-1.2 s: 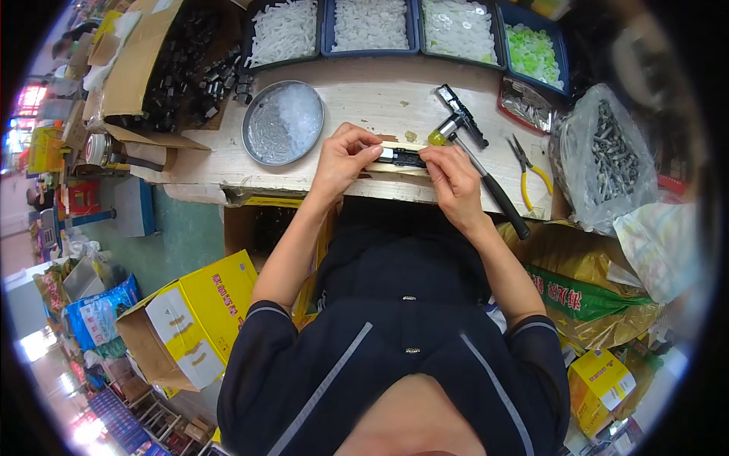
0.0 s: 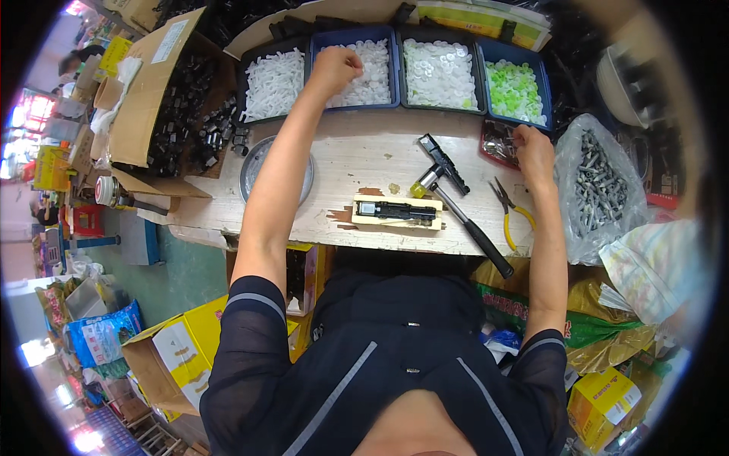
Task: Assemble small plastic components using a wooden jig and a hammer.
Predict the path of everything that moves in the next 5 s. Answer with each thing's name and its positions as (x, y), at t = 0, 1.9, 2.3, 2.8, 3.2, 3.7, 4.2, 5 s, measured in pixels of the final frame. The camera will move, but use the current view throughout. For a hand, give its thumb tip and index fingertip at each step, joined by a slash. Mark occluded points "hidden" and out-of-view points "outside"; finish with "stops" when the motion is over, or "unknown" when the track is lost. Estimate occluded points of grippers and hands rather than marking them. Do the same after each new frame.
white plastic disc gear: hidden hidden hidden hidden hidden hidden (438, 164) (402, 208)
thin metal axle pin: hidden hidden hidden hidden hidden hidden (457, 164) (401, 196)
left hand: (360, 73)/(357, 69) (382, 208)/(387, 189) (381, 207)/(383, 189) (376, 208)/(379, 193) (395, 193)/(391, 179) (433, 90)/(434, 84) (434, 164)/(437, 158) (400, 213)/(402, 206)
right hand: (523, 143)/(518, 138) (398, 208)/(398, 203) (398, 202)/(399, 198) (393, 207)/(393, 202) (453, 177)/(456, 172) (473, 183)/(475, 178) (467, 157)/(467, 156) (399, 191)/(406, 198)

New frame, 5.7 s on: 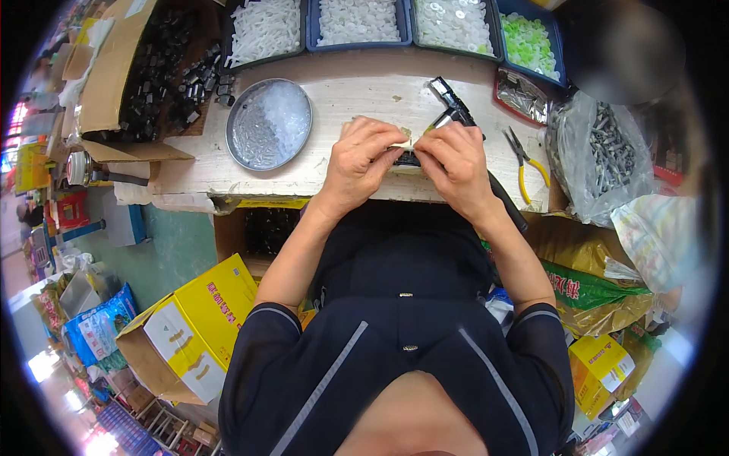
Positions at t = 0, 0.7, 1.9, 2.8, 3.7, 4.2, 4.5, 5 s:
green plastic gear: hidden hidden (539, 32) (455, 140) (447, 147) (436, 159) (428, 159) (409, 158)
thin metal axle pin: hidden hidden hidden (462, 132) (446, 141) (436, 152) (429, 159) hidden
left hand: (398, 154)/(402, 141) (401, 162)/(402, 148) (530, 40)/(533, 34) (452, 149)/(455, 135) (442, 156)/(443, 141) (426, 165)/(428, 148) (420, 164)/(426, 144) (399, 165)/(398, 157)
right hand: (421, 154)/(421, 148) (437, 154)/(433, 145) (527, 102)/(522, 94) (473, 127)/(470, 121) (456, 140)/(455, 131) (447, 154)/(441, 144) (436, 168)/(439, 159) (424, 162)/(425, 160)

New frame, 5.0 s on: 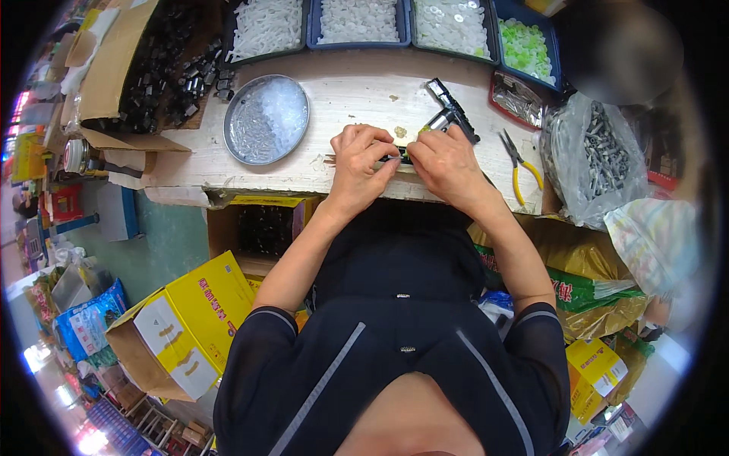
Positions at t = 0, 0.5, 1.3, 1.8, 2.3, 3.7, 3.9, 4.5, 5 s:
small white plastic rod: hidden hidden hidden outside (266, 2) (255, 120) (264, 123) (318, 119) (373, 133)
gray plunger piece: hidden hidden hidden hidden (593, 121) (518, 119) (468, 111) (384, 135) (399, 135)
left hand: (394, 163)/(393, 154) (396, 162)/(395, 155) (404, 169)/(408, 154) outside (270, 2)/outside (255, 124)/(254, 115) (262, 130)/(261, 120) (317, 128)/(312, 119) (364, 137)/(362, 124)
right hand: (419, 160)/(420, 159) (420, 160)/(416, 158) (583, 139)/(591, 126) (589, 125)/(591, 120) (583, 133)/(585, 125) (525, 126)/(528, 121) (463, 122)/(462, 109) (393, 146)/(393, 130) (408, 146)/(409, 132)

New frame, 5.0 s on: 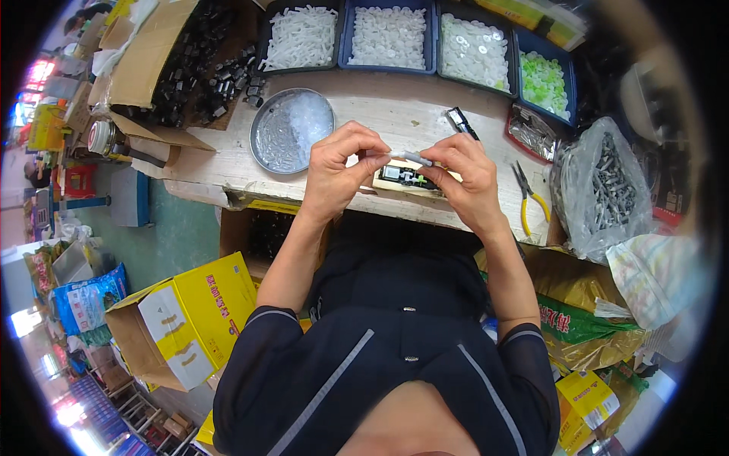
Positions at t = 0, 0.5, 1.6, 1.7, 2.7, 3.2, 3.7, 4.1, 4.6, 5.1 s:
hammer with yellow tip and black handle: (485, 199) (485, 199) (485, 199) (485, 199) (485, 199) (485, 199) (485, 199) (483, 196) (499, 221) (493, 221)
black plastic housing cover: (466, 131) (466, 131) (466, 131) (466, 131) (472, 166) (419, 176) (405, 175) (426, 179) stops
small white plastic rod: (394, 155) (407, 173) (422, 177) (423, 177) hidden hidden hidden hidden hidden hidden
gray plunger piece: (418, 160) (433, 177) (439, 182) (439, 182) hidden hidden hidden hidden hidden hidden
left hand: (386, 158)/(385, 146) (413, 180)/(419, 167) (416, 184)/(418, 183) (416, 184)/(417, 182) (400, 178)/(396, 159) (390, 186)/(396, 159) (386, 183)/(395, 157) (395, 187)/(423, 178) (385, 175)/(425, 180) (394, 174)/(425, 180)
right hand: (426, 171)/(427, 158) (453, 189)/(451, 177) (467, 197)/(457, 188) (466, 196)/(456, 188) (468, 158)/(470, 167) (424, 190)/(426, 170) (413, 186)/(413, 167) (479, 190)/(481, 171) (475, 205)/(478, 190) (466, 202)/(475, 202)

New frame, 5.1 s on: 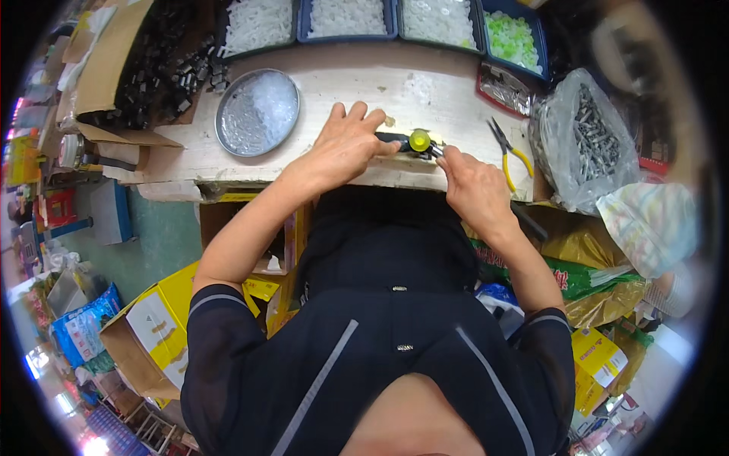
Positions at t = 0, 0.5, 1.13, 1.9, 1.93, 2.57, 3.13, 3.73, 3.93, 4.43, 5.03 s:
hammer with yellow tip and black handle: (474, 177) (481, 174) (443, 166) (450, 171) (461, 170) (468, 146) stops
yellow-handled pliers: (507, 148) (507, 148) (507, 148) (507, 148) (507, 148) (508, 150) (504, 143) (436, 161) (426, 167) (418, 182) (512, 124)
black plastic housing base: hidden hidden hidden hidden hidden (388, 125) (370, 162) (373, 168) (367, 170) (350, 202) hidden
black plastic housing cover: (400, 142) (400, 142) (389, 139) (388, 141) (388, 141) (384, 123) (369, 162) (372, 166) (367, 168) (349, 202) hidden
left hand: (364, 142)/(397, 144) (365, 142)/(397, 144) (360, 144)/(382, 97) (332, 153)/(327, 107) (340, 151)/(339, 107) (377, 106)/(383, 89) (377, 132)/(389, 126) (388, 151)/(392, 134) (384, 154)/(388, 135) (367, 170)/(377, 176) (263, 224)/(236, 213)
right hand: (443, 161)/(452, 160) (449, 160)/(451, 147) (424, 159)/(416, 145) (421, 155)/(414, 136) (428, 156)/(422, 138) (506, 162)/(516, 157) (505, 149)/(511, 148) (434, 180)/(437, 170) (424, 188)/(428, 175) (421, 201)/(430, 189) (504, 136)/(513, 136)

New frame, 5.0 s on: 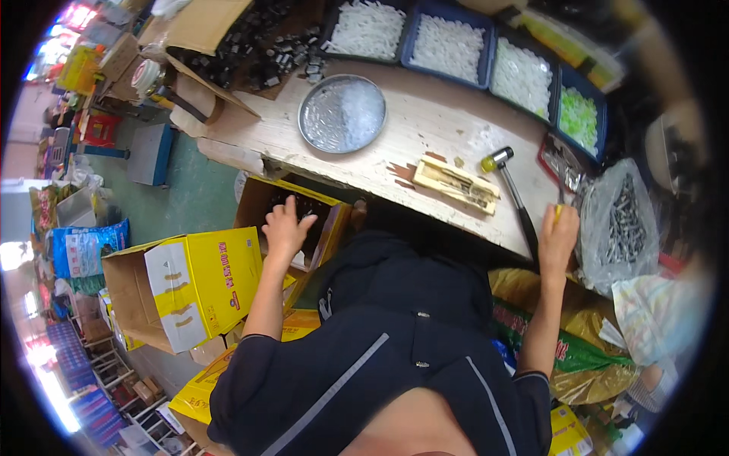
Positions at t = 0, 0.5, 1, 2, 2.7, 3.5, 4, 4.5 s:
yellow-handled pliers: (560, 199) (567, 201) (562, 144) hidden (567, 195) stops
black plastic housing base: hidden hidden hidden outside (476, 147) (452, 183) stops
small black and silver block: hidden hidden (319, 75) (284, 99) (280, 100) (408, 160) (434, 176) (435, 176)
left hand: (312, 218)/(290, 198) (314, 84)/(308, 83) (327, 80)/(309, 81) (296, 109)/(295, 97) (286, 105)/(281, 92) (409, 172)/(412, 153) (430, 181)/(439, 170) (431, 175)/(431, 170)
right hand: (550, 208)/(557, 211) (548, 209)/(558, 212) (558, 151)/(566, 144) outside (479, 145)/(486, 136) (440, 197)/(439, 174) (462, 182)/(462, 175) (465, 182)/(464, 178)

